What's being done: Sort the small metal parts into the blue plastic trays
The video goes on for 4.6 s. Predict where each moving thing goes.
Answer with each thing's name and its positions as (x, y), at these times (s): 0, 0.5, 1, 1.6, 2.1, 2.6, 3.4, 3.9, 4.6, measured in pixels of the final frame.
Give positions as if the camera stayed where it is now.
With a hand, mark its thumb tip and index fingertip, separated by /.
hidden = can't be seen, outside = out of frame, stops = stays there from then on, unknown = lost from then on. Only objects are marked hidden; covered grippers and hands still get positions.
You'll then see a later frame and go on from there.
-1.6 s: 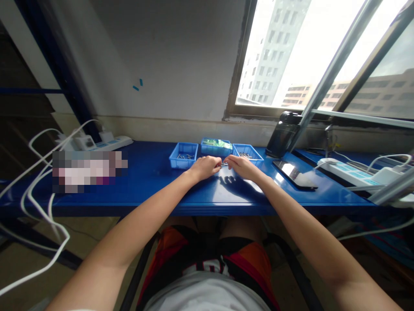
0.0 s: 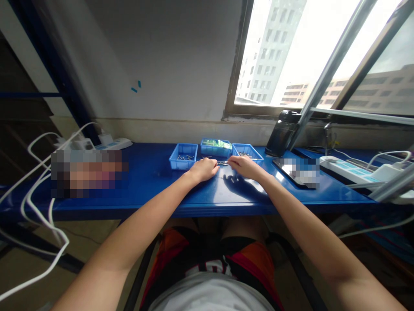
right hand: (228, 163)/(227, 167) (254, 148)/(254, 150) (224, 165)/(223, 165) (223, 166)/(219, 163) (222, 168)/(220, 168) stops

